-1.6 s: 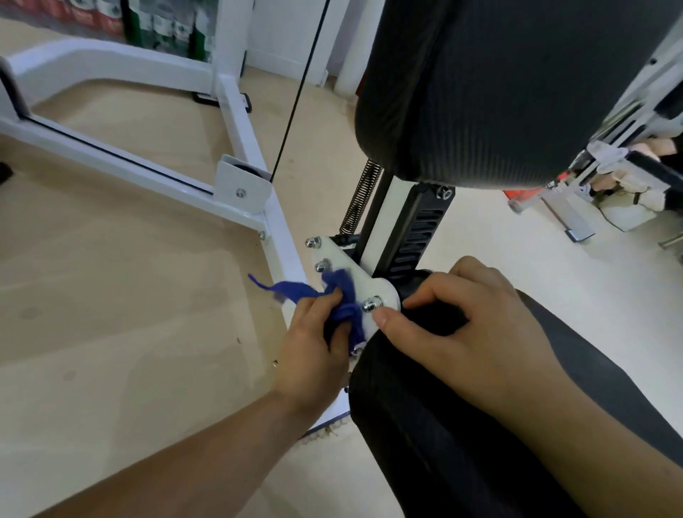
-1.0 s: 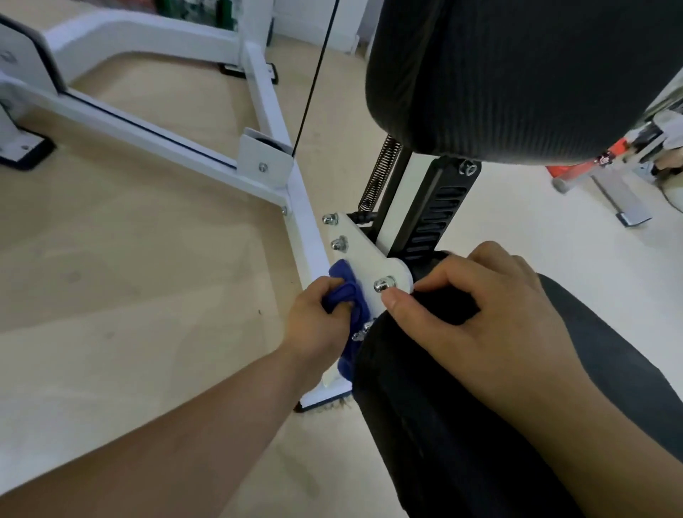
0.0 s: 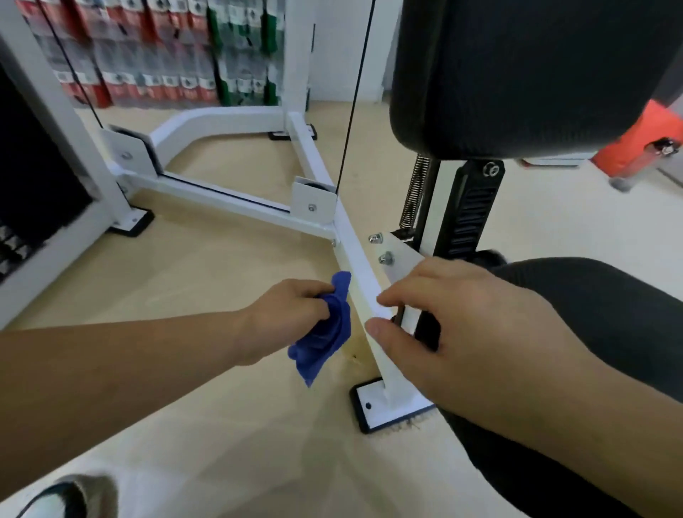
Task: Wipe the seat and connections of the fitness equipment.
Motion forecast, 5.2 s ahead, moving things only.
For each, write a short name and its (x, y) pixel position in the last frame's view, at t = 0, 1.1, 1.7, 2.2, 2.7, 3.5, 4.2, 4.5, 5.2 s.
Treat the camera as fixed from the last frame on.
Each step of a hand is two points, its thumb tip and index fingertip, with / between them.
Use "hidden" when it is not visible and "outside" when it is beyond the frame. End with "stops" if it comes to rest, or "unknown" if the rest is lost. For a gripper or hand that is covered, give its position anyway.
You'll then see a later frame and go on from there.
blue cleaning cloth: (324, 331) (374, 408) (373, 399) (359, 400) (355, 363) (372, 366) (364, 328) (373, 364) (376, 383)
left hand: (315, 313)/(337, 312) (330, 379)/(345, 371) (290, 382)/(306, 368) (292, 368)/(311, 358) (326, 375)/(339, 355) (384, 384)/(382, 360) (373, 335)/(374, 331) (387, 374)/(384, 356) (393, 391)/(390, 391)
right hand: (365, 319)/(373, 303) (386, 402)/(386, 395) (361, 402)/(377, 396) (356, 409)/(363, 402) (362, 395)/(361, 363) (338, 451)/(387, 433) (339, 453)/(388, 431) (341, 451)/(389, 431) (356, 449)/(386, 426)

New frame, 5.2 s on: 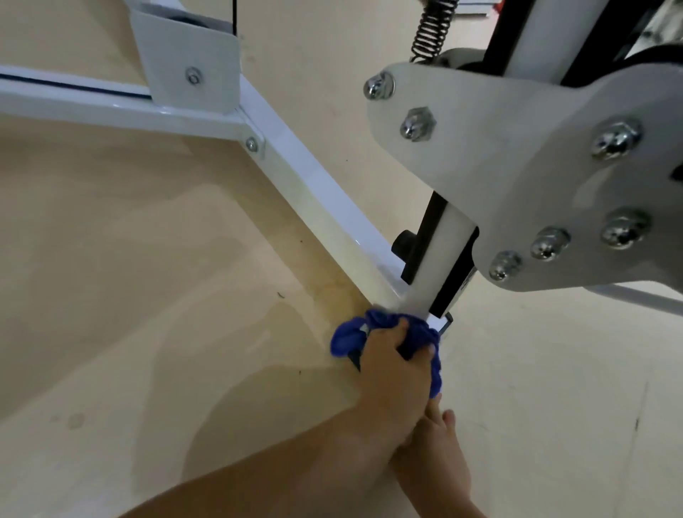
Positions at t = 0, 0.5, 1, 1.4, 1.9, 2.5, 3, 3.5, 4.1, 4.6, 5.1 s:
blue cleaning cloth: (393, 334) (370, 318) (336, 294) (288, 281) (314, 241) (289, 220) (284, 212) (281, 193) (284, 195) (311, 219) (328, 260)
left hand: (421, 337)/(416, 339) (396, 315)/(399, 305) (338, 271)/(345, 266) (270, 262)/(293, 250) (219, 285)/(220, 259) (172, 260)/(161, 210) (171, 265)/(162, 224) (175, 273)/(163, 240) (175, 273)/(163, 238) (172, 264)/(163, 231) (182, 260)/(164, 215)
right hand: (384, 420)/(406, 374) (362, 432)/(406, 378) (333, 345)/(333, 331) (292, 285)/(290, 250) (320, 269)/(335, 221) (291, 226)/(306, 184) (303, 218)/(302, 178) (300, 203)/(304, 164) (284, 202)/(310, 172) (320, 208)/(346, 196) (345, 264)/(369, 234)

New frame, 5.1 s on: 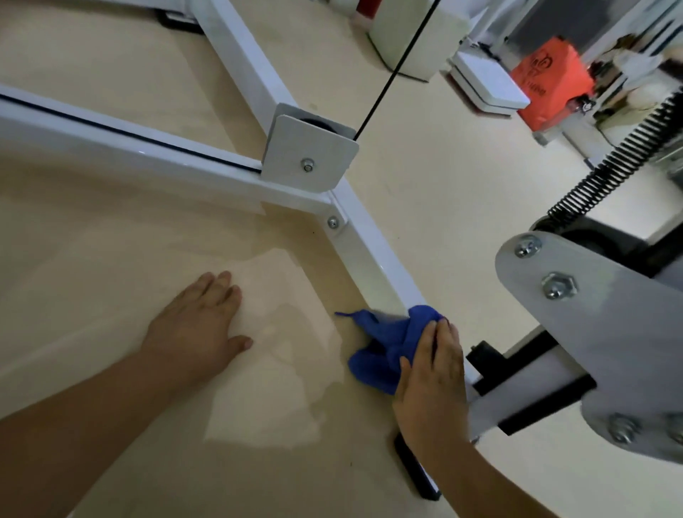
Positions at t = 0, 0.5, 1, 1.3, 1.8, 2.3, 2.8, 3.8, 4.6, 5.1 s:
blue cleaning cloth: (393, 347) (384, 324) (350, 279) (355, 298) (380, 341) (384, 357) (387, 426) (304, 157) (291, 163) (281, 168)
left hand: (255, 329)/(241, 277) (258, 327)/(248, 282) (244, 331)/(249, 279) (251, 326)/(246, 278) (250, 329)/(244, 281) (249, 334)/(244, 284) (254, 361)/(252, 310) (144, 307)/(115, 251) (136, 315)/(118, 260) (138, 314)/(116, 259)
right hand: (412, 357)/(435, 329) (383, 318)/(418, 290) (333, 278)/(342, 245) (343, 307)/(357, 274) (379, 343)/(379, 314) (380, 358)/(384, 328) (374, 377)/(386, 385) (327, 134)/(343, 139) (308, 161)/(304, 126) (293, 191)/(291, 133)

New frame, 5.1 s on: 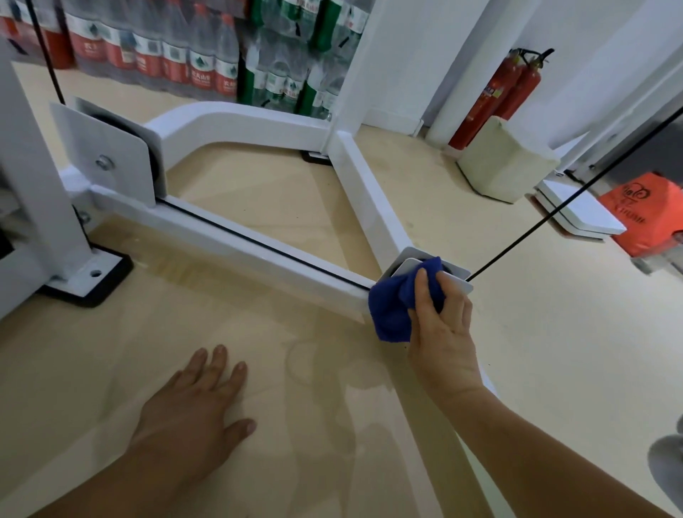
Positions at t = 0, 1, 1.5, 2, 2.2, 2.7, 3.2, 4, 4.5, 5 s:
blue cleaning cloth: (401, 299) (392, 296) (407, 294) (431, 286) (422, 296) (432, 284) (424, 300) (449, 316) (345, 315) (341, 274)
left hand: (261, 414)/(248, 353) (401, 303)/(389, 292) (420, 282)/(396, 276) (437, 283)/(430, 279) (424, 288)/(413, 285) (425, 284)/(430, 267) (409, 307)/(425, 288) (436, 320)/(443, 298) (336, 316)/(347, 298) (358, 291)/(359, 263)
right hand: (408, 320)/(416, 273) (380, 415)/(392, 377) (367, 425)/(392, 372) (373, 429)/(393, 369) (366, 426)/(393, 370) (370, 431)/(389, 372) (376, 431)/(390, 371) (369, 426)/(391, 369) (364, 423)/(385, 377) (287, 419)/(326, 340)

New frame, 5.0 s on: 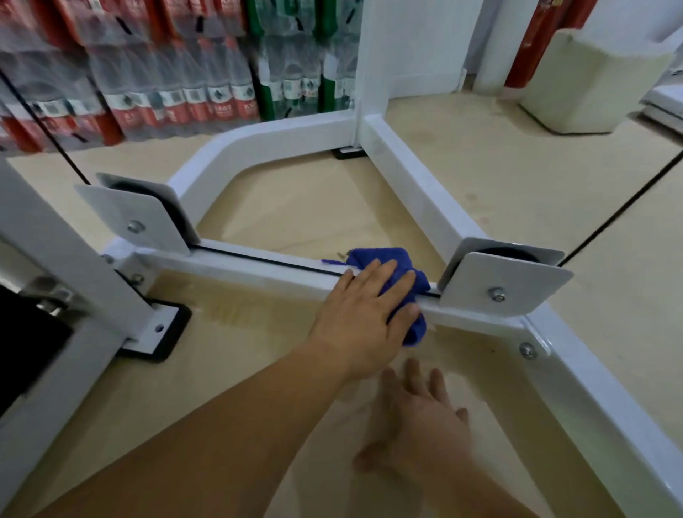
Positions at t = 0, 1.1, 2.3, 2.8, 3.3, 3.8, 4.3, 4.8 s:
blue cleaning cloth: (388, 284) (343, 286) (154, 269) (220, 274) (295, 300) (387, 335) (459, 356) (436, 348)
left hand: (412, 302)/(409, 265) (337, 296)/(351, 260) (151, 270)/(140, 241) (225, 271)/(224, 266) (280, 283)/(259, 270) (363, 315)/(345, 306) (442, 331)/(436, 328) (423, 324)/(428, 333)
right hand: (360, 458)/(391, 357) (318, 449)/(342, 342) (264, 446)/(290, 348) (264, 449)/(292, 348) (247, 466)/(287, 359) outside/(420, 417) outside/(428, 415) outside/(430, 413)

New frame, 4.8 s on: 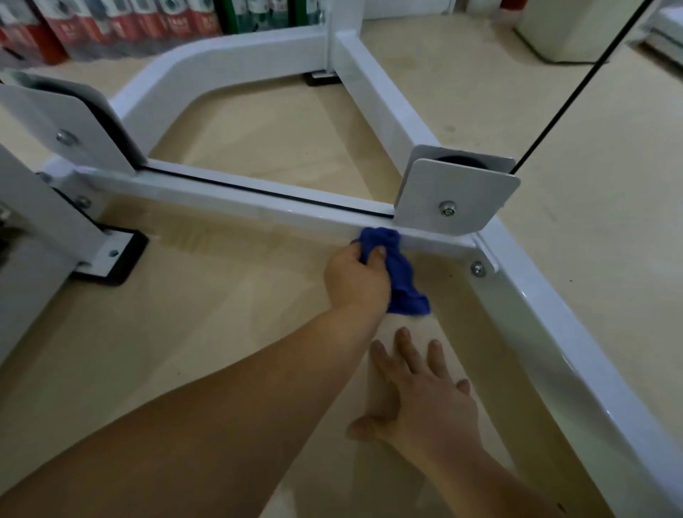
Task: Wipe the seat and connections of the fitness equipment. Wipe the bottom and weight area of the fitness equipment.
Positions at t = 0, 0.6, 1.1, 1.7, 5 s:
blue cleaning cloth: (392, 269) (311, 339) (10, 511) (233, 407) (44, 226)
left hand: (379, 247)/(384, 256) (286, 315)/(295, 318) outside (150, 320)/(162, 316) unknown
right hand: (350, 426)/(382, 330) (350, 425)/(376, 340) (23, 383)/(36, 413) (227, 340)/(232, 383) (39, 208)/(29, 196)

